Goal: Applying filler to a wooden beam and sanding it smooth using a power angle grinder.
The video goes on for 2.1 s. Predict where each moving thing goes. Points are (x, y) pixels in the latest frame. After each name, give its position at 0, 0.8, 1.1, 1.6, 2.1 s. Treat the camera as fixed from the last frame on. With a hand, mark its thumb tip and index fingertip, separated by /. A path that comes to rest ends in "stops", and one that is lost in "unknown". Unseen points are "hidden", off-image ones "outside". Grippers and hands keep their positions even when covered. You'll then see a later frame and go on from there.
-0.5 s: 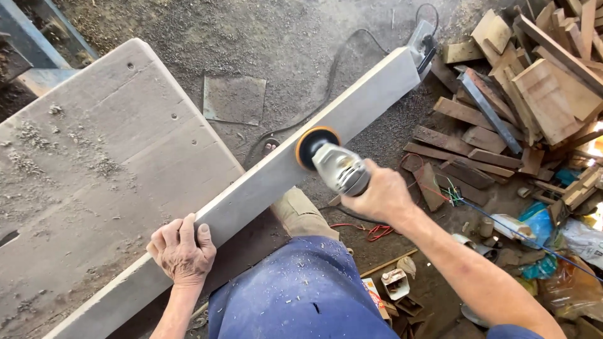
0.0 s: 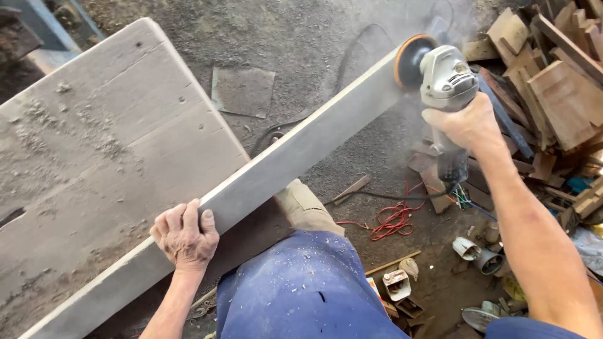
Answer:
silver angle grinder with orange sanding disc: (447, 94) (451, 97) (456, 90) (337, 164) (212, 240)
left hand: (206, 210)/(197, 203) (205, 209)/(197, 202) (204, 209)/(196, 202) (196, 215)/(191, 205) (84, 315)/(69, 309)
right hand: (429, 117)/(434, 115) (432, 121)/(438, 115) (438, 112)/(445, 103) (329, 193)/(342, 175) (216, 273)/(237, 234)

